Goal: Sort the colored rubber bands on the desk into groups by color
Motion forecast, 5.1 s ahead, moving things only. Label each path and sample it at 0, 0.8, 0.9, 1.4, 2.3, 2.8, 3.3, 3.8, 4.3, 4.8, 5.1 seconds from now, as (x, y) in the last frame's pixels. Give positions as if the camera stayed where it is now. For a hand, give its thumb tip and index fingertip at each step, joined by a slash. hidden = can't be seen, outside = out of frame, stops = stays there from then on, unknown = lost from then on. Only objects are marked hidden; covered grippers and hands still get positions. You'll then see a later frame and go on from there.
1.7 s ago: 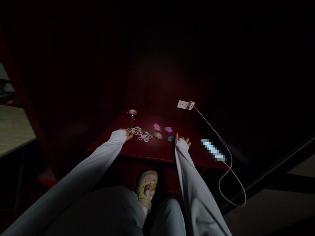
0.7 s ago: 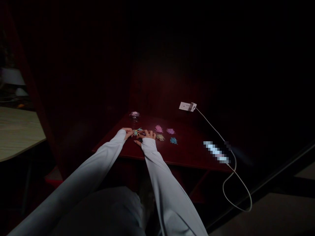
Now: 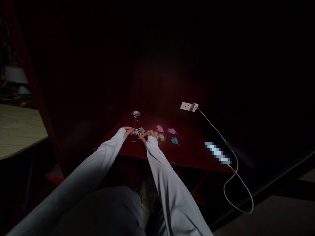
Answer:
blue rubber band: (143, 136) (174, 137) hidden hidden hidden hidden hidden hidden hidden hidden hidden
blue rubber band: hidden hidden hidden hidden (147, 133) (165, 132) (175, 140) hidden hidden hidden hidden
blue rubber band: hidden hidden hidden hidden hidden hidden hidden hidden (139, 135) (147, 131) (177, 137)
left hand: (136, 128)/(130, 134) (132, 130)/(130, 133) (134, 132)/(132, 134) (137, 138)/(130, 139) stops
right hand: (140, 136)/(141, 138) (172, 135)/(173, 136) (164, 137)/(165, 135) (139, 138)/(141, 137) (148, 132)/(147, 134) (167, 131)/(165, 133) (182, 135)/(179, 136) (139, 137)/(139, 137) (135, 135)/(134, 136) (148, 130)/(144, 133) (177, 134)/(175, 137)

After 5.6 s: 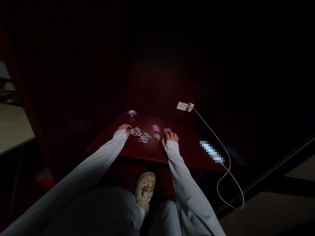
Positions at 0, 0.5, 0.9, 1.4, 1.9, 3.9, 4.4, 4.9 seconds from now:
left hand: (128, 130)/(132, 128) (136, 135)/(137, 130) (134, 133)/(137, 129) (130, 133)/(136, 131) stops
right hand: (162, 139)/(163, 133) (138, 138)/(141, 132) (143, 134)/(142, 129) (142, 136)/(140, 134) (132, 135)/(133, 133) (173, 139)/(175, 140) unknown

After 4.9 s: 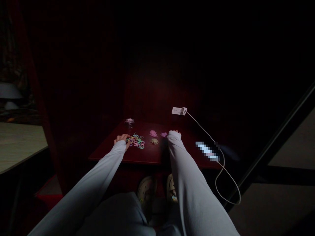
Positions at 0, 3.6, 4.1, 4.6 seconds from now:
left hand: (128, 142)/(130, 139) (133, 143)/(132, 145) (132, 143)/(133, 143) (133, 144)/(134, 144)
right hand: (166, 134)/(167, 132) (144, 143)/(144, 142) (145, 145)/(141, 142) (144, 141)/(142, 141)

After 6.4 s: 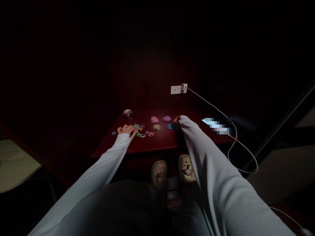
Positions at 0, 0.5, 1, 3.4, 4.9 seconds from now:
left hand: (136, 129)/(136, 133) (137, 129)/(137, 132) (135, 128)/(136, 132) (134, 132)/(138, 132) (129, 129)/(133, 130)

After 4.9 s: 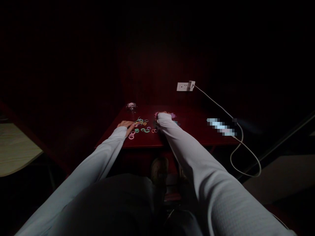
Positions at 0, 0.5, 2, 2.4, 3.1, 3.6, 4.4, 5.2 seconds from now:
left hand: (133, 123)/(136, 124) (133, 124)/(135, 125) (132, 122)/(130, 125) (132, 122)/(130, 125) (136, 119)/(138, 121) (141, 120)/(139, 126) (140, 120)/(138, 127) (140, 123)/(137, 128)
right hand: (156, 120)/(157, 118) (143, 125)/(141, 120) (142, 126)/(140, 125) (139, 125)/(139, 125) (133, 123)/(137, 122) (135, 128)/(137, 124) (140, 127)/(142, 124) (137, 130)/(141, 127)

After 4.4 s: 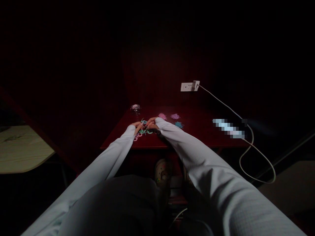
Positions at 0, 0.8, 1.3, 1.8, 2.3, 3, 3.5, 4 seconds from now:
pink rubber band: (147, 125) (144, 126) (163, 117) hidden hidden hidden hidden hidden
right hand: (145, 129)/(146, 126) (142, 131)/(145, 129) (160, 120)/(164, 118) (161, 121)/(163, 119) (161, 122)/(162, 118) (156, 123)/(155, 121) (142, 128)/(144, 127) (144, 127)/(145, 127)

